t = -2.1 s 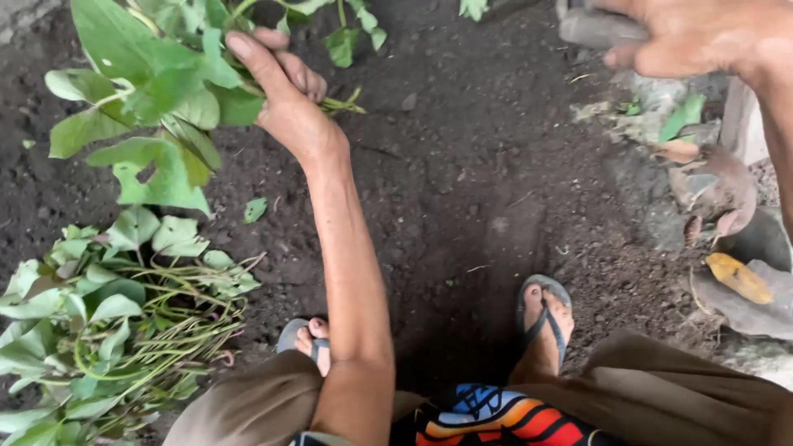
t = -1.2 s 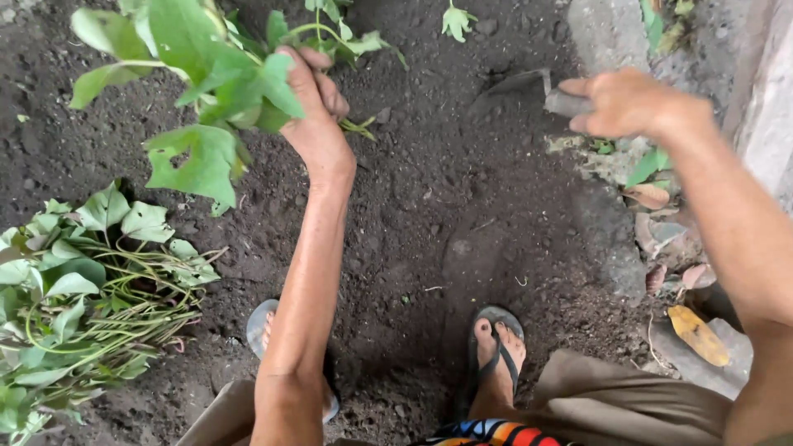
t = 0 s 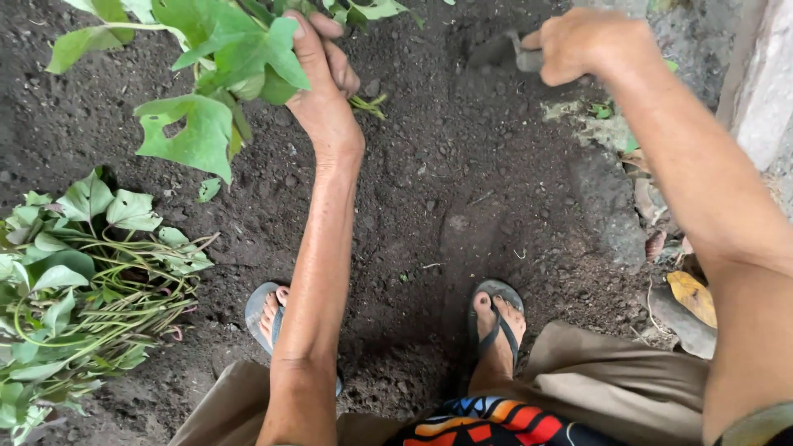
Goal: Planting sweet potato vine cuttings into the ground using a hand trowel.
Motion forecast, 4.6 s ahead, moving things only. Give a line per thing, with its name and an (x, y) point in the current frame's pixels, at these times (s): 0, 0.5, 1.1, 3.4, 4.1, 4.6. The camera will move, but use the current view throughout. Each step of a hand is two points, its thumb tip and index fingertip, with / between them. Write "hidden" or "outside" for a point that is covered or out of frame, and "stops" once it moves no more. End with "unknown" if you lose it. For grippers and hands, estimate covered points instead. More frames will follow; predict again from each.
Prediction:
hand trowel with wooden handle: (518, 52) (499, 43) (521, 48) (455, 212) stops
large leafy bunch of sweet potato cuttings: (223, 68) (276, 19) (309, 37) outside outside outside
left hand: (294, 32)/(336, 39) (354, 16)/(379, 17) (358, 17)/(382, 34) (465, 44)/(450, 12) (448, 18)/(459, 2) (469, 35)/outside
right hand: (570, 70)/(523, 61) (537, 67)/(530, 67) (567, 63)/(528, 36) (477, 73)/(483, 46) (463, 100)/(462, 80) (505, 36)/outside

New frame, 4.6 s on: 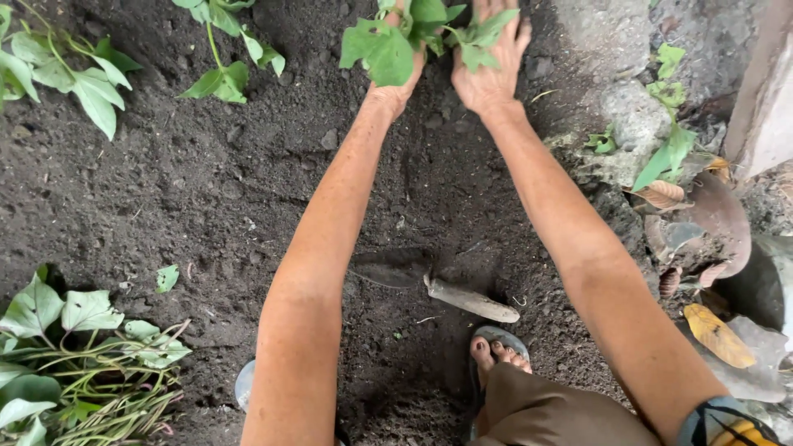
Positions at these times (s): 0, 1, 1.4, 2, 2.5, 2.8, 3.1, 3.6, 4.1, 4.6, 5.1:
large leafy bunch of sweet potato cuttings: (415, 35) (404, 56) stops
left hand: (424, 41)/outside (405, 112)/(390, 94) (427, 103)/(401, 55) (433, 106)/(400, 68) (429, 115)/(412, 72) (424, 114)/(416, 73) (426, 115)/(416, 80) (417, 126)/(410, 106) (434, 145)/(416, 103) (433, 147)/(426, 104) (421, 148)/(405, 104)
right hand: (464, 46)/outside (410, 67)/(429, 44) (437, 92)/(429, 67) (430, 39)/outside (441, 82)/(422, 55) (429, 79)/(413, 45) (400, 70)/(403, 42) (410, 67)/(405, 28) (418, 67)/(409, 22) (419, 72)/(413, 25) (429, 73)/(416, 36)

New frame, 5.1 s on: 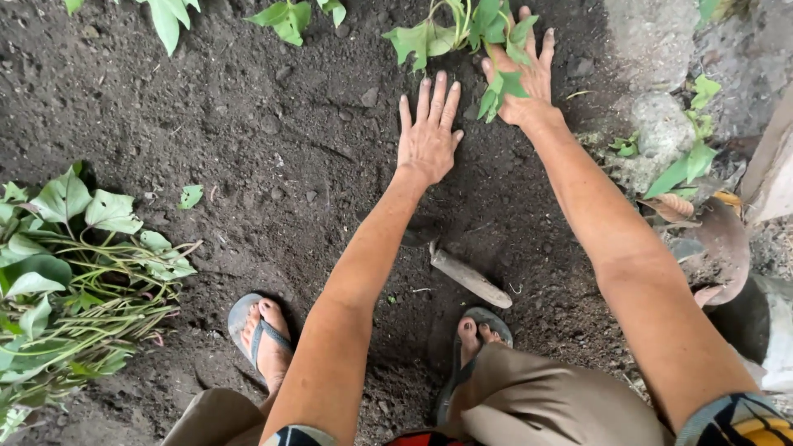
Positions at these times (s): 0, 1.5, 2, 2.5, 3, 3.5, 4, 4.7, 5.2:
hand trowel with wooden handle: (437, 256) (436, 252) (407, 195) (334, 152) (366, 99) (312, 207) (301, 170) (326, 157) (277, 147)
left hand: (461, 131)/(457, 85) (390, 160)/(396, 140) (239, 114)/(243, 144) (251, 133)/(261, 130) (264, 142)/(275, 133) (232, 98)/(239, 134) (202, 104)/(220, 131) (318, 168)/(324, 132) (316, 175)/(323, 134)
right hand: (487, 59)/(482, 22) (463, 294)/(474, 268) (431, 243)/(440, 226) (353, 194)/(380, 163) (373, 142)/(401, 108) (333, 259)/(368, 210) (321, 197)/(344, 159) (347, 202)/(362, 161) (296, 169)/(324, 134)

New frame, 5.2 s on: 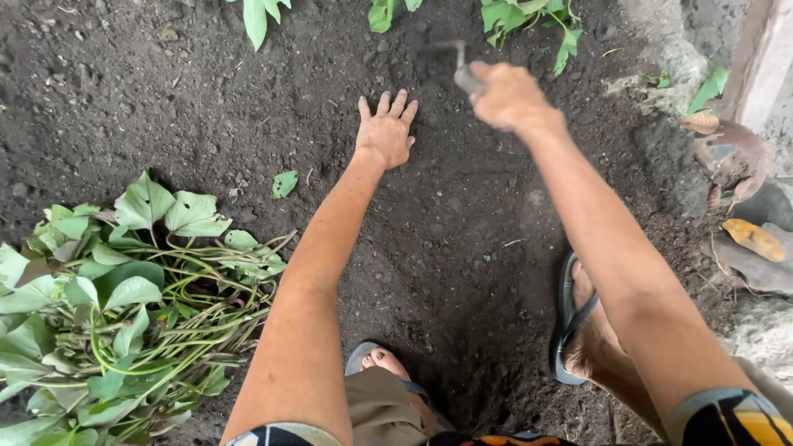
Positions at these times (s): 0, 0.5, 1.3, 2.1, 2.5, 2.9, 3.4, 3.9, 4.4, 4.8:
hand trowel with wooden handle: (461, 64) (465, 45) (470, 65) (457, 75) (445, 174) (434, 198) (429, 207) stops
small bunch of sweet potato cuttings: hidden hidden hidden hidden hidden hidden (254, 257) (266, 183) (272, 153) (309, 165)
left hand: (412, 140)/(415, 102) (404, 146)/(408, 109) (403, 150)/(408, 114) (398, 151)/(407, 116) (334, 112)/(342, 90) (264, 116)/(276, 110) (189, 244)/(211, 251) (205, 249)/(192, 250) (204, 245)/(197, 241) (181, 241)/(186, 239)
right hand: (466, 91)/(470, 68) (475, 77)/(470, 53) (483, 82)/(471, 75) (476, 105)/(463, 74) (461, 219)/(466, 179) (434, 252)/(433, 232) (285, 249)/(283, 239) (314, 219)/(313, 216) (296, 190)/(288, 178) (297, 191)/(295, 195)

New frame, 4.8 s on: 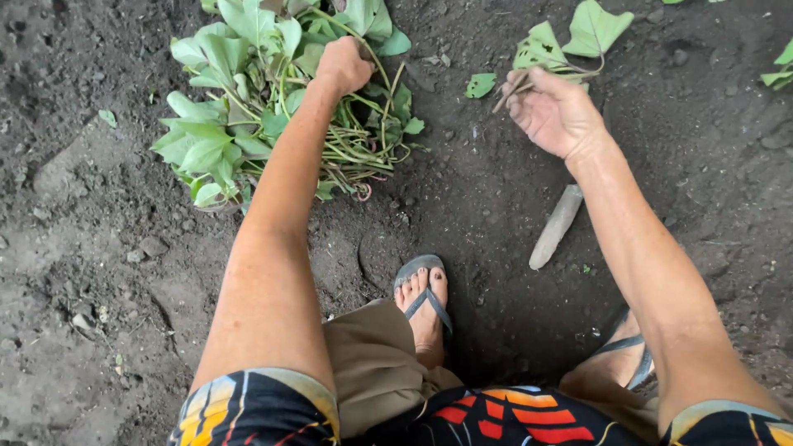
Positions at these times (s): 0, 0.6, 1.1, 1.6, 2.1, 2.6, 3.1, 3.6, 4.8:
small bunch of sweet potato cuttings: (555, 56) (487, 23) (462, 65) (634, 58) (690, 42) (739, 24) (772, 5) outside outside
left hand: (359, 66)/(363, 68) (365, 85)/(359, 71) (440, 65)/(431, 68) (550, 31)/(554, 53) (646, 91)/(655, 61) (720, 39)/(737, 7) outside outside (741, 1)/outside
right hand: (519, 75)/(515, 77) (458, 69)/(467, 84) (475, 82)/(480, 76) (577, 89)/(572, 83) (608, 90)/(611, 73) (641, 104)/(635, 126) (686, 85)/(683, 87) (688, 39)/(682, 53) (668, 67)/(666, 64)

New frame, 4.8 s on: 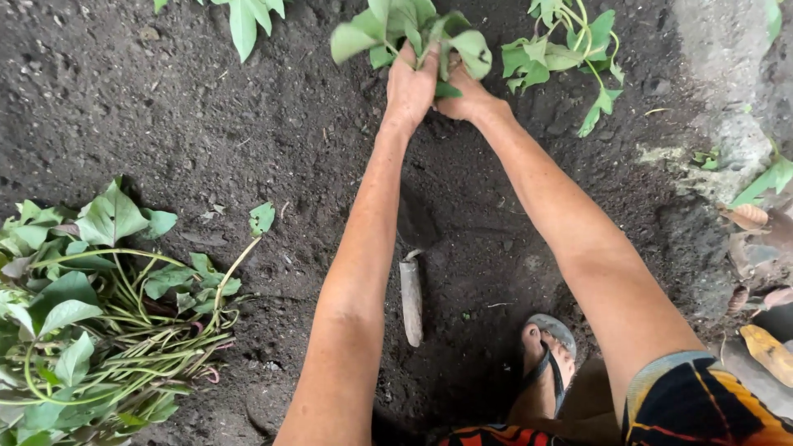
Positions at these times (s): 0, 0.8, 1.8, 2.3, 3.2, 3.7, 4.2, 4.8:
small bunch of sweet potato cuttings: (415, 40) (412, 29) (420, 44) (428, 53) (422, 49) (422, 49) (425, 48) (428, 47)
left hand: (435, 43)/(431, 33) (413, 33)/(421, 27) (442, 41)/(442, 26) (380, 117)/(354, 71) (428, 129)/(402, 79) (438, 145)/(414, 96) (402, 127)/(406, 99) (410, 102)/(405, 64)
right hand: (437, 95)/(435, 91) (445, 84)/(438, 63) (406, 91)/(434, 48) (398, 77)/(404, 66) (434, 109)/(433, 87) (420, 100)/(426, 100) (422, 92)/(426, 82) (421, 96)/(409, 75)

